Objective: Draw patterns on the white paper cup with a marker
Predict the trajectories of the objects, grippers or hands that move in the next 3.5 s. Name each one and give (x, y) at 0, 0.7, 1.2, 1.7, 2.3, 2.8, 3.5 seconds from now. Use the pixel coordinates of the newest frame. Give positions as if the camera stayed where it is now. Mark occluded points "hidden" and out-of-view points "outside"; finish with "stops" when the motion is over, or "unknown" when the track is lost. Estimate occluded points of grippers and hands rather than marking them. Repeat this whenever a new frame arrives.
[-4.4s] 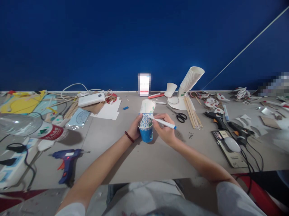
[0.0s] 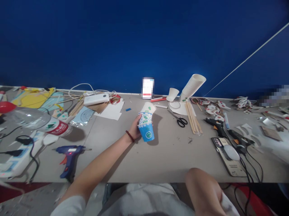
white marker with blue end: hidden (176, 118) (161, 124) stops

